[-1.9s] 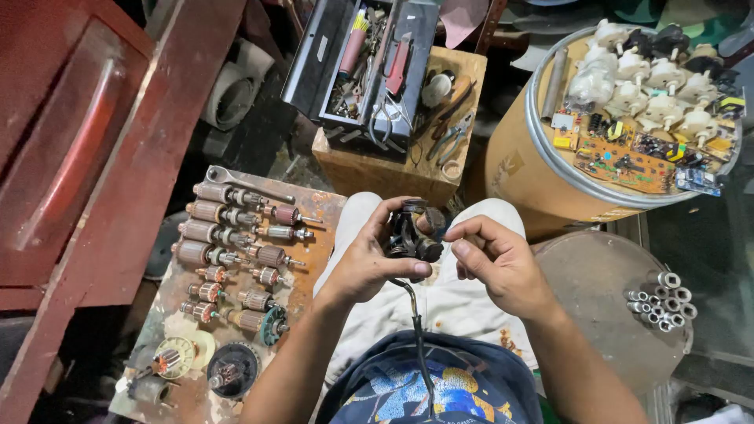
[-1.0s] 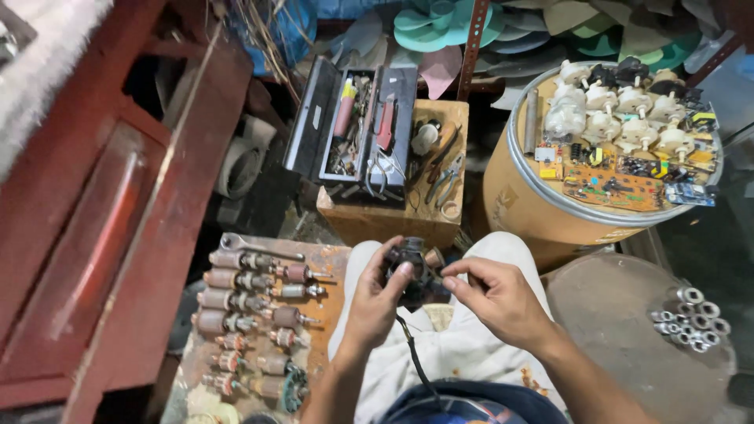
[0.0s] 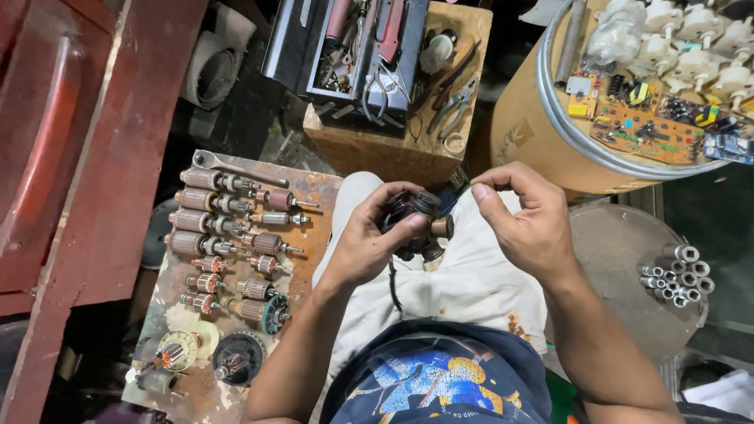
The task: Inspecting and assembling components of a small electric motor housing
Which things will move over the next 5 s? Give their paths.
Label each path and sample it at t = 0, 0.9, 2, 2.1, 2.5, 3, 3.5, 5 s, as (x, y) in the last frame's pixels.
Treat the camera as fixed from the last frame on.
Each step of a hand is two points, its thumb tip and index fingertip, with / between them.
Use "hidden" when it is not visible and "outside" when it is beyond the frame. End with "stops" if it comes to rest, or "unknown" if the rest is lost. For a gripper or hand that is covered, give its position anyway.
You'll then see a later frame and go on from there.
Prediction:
black motor stator with copper coil and cable: (416, 224) (401, 205) (416, 186) (418, 192) (384, 192) (408, 212) (400, 208) (408, 211)
left hand: (427, 222)/(421, 189) (397, 191)/(391, 179) (416, 170)/(411, 160) (425, 176)/(419, 163) (381, 170)/(383, 169) (406, 198)/(405, 183) (403, 198)/(397, 181) (403, 226)/(408, 197)
right hand: (480, 187)/(475, 186) (447, 201)/(429, 178) (457, 167)/(449, 164) (461, 154)/(456, 150) (463, 209)/(459, 210) (456, 210)/(435, 184) (451, 195)/(448, 193) (470, 247)/(453, 219)

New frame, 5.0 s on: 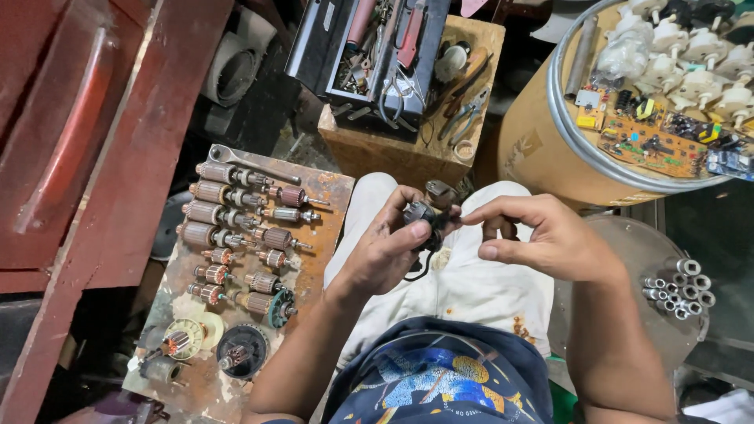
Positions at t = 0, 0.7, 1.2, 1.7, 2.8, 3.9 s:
black motor stator with copper coil and cable: (426, 217) (438, 230) (439, 234) (421, 218) (432, 217) (426, 237)
left hand: (422, 231)/(427, 203) (469, 269)/(439, 176) (466, 270)/(443, 184) (408, 226)/(440, 197) (447, 220)/(442, 207) (417, 207)/(429, 204)
right hand: (486, 254)/(469, 227) (478, 236)/(469, 232) (497, 189)/(485, 195) (488, 202)/(480, 212) (466, 213)/(468, 211) (501, 204)/(494, 205)

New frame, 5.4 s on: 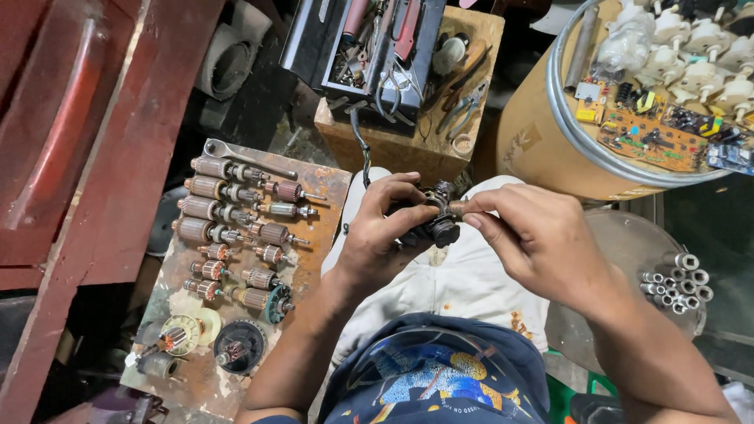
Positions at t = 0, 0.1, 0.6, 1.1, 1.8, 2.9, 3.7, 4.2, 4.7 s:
black motor stator with copper coil and cable: (426, 218) (427, 218) (427, 218) (431, 214) (437, 203) (440, 203) (439, 201) (434, 203) (436, 214)
left hand: (432, 243)/(436, 212) (432, 242)/(437, 212) (452, 237)/(437, 222) (458, 252)/(421, 168) (459, 211)/(421, 164) (466, 208)/(420, 167) (477, 208)/(416, 169) (466, 233)/(424, 163) (433, 244)/(459, 186)
right hand: (474, 220)/(469, 212) (475, 221)/(472, 212) (465, 204)/(466, 202) (477, 206)/(477, 202) (464, 207)/(468, 204) (471, 192)/(474, 197) (474, 189)/(474, 198) (484, 195)/(483, 201) (508, 153)/(511, 161)

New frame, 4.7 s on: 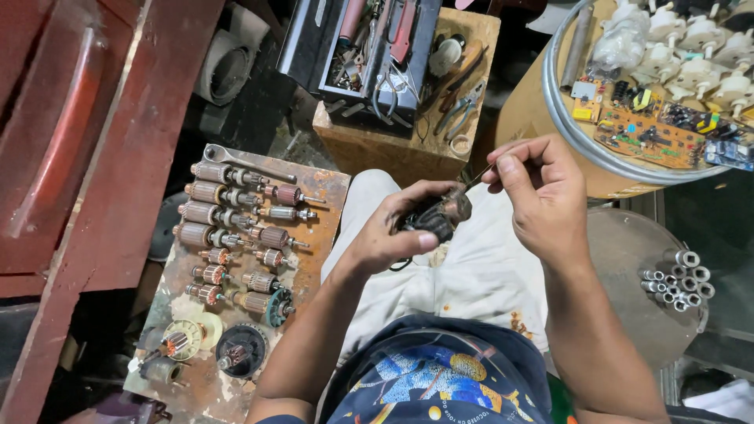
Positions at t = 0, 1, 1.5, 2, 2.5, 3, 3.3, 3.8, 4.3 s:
black motor stator with copper coil and cable: (434, 217) (412, 191) (425, 207) (431, 219) (428, 224) (420, 201) (432, 207) (436, 205) (421, 200)
left hand: (431, 246)/(456, 189) (446, 220)/(403, 141) (456, 263)/(433, 161) (451, 260)/(442, 169) (444, 265)/(443, 173) (430, 228)/(418, 158) (437, 217)/(432, 162) (437, 213)/(435, 162) (443, 220)/(412, 149)
right hand: (503, 156)/(507, 163) (606, 216)/(597, 209) (470, 215)/(472, 163) (482, 194)/(479, 196) (498, 164)/(492, 163) (508, 220)/(503, 201) (466, 211)/(463, 195) (480, 197)/(472, 196) (518, 198)/(514, 200)

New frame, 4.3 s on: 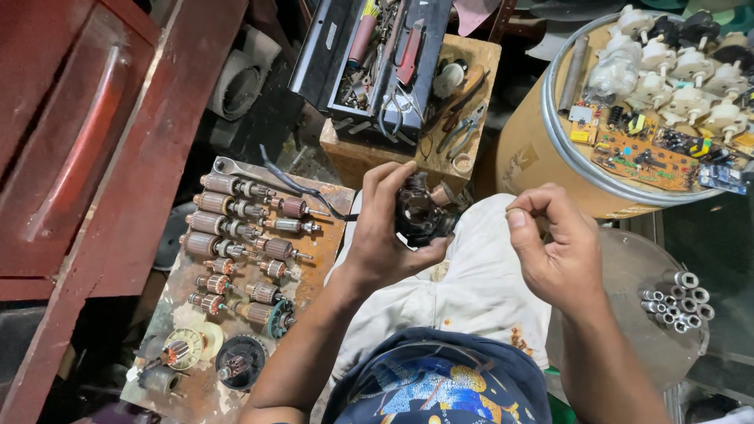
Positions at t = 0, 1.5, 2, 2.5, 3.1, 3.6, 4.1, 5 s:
black motor stator with copper coil and cable: (423, 211) (424, 223) (424, 220) (427, 231) (408, 220) (422, 226) (423, 235) (403, 214)
left hand: (443, 230)/(415, 162) (433, 268)/(434, 184) (450, 251)/(426, 179) (440, 281)/(445, 198) (389, 242)/(437, 189) (416, 256)/(440, 195) (407, 256)/(447, 201) (400, 234)/(419, 178)
right hand: (516, 211)/(512, 213) (467, 222)/(463, 220) (474, 218)/(468, 219) (510, 168)/(500, 170) (523, 174)/(534, 146) (458, 220)/(455, 224) (453, 227)/(448, 218) (488, 203)/(482, 201)

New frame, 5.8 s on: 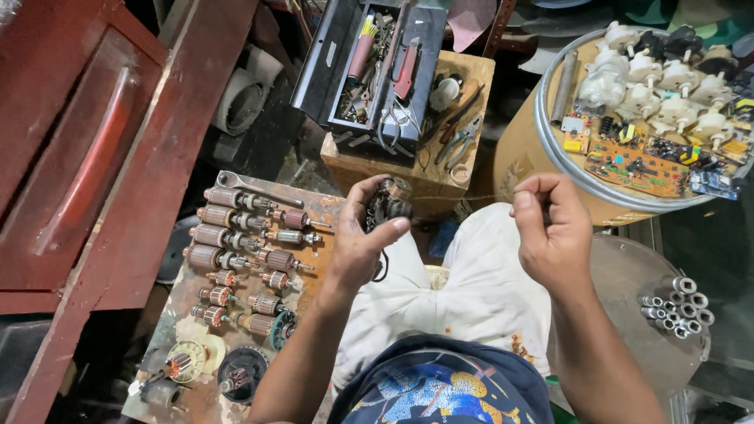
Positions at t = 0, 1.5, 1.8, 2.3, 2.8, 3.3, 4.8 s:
black motor stator with copper coil and cable: (388, 206) (404, 237) (413, 226) (409, 224) (427, 213) (421, 166) (440, 153)
left hand: (409, 228)/(388, 181) (406, 282)/(423, 206) (438, 255)/(412, 188) (421, 262)/(419, 188) (446, 260)/(442, 178) (439, 196)/(431, 134) (458, 185)/(457, 116)
right hand: (523, 192)/(517, 191) (492, 195)/(485, 194) (506, 204)/(502, 203) (483, 204)/(490, 161) (465, 186)/(459, 187) (491, 158)/(492, 163) (479, 157)/(474, 158)

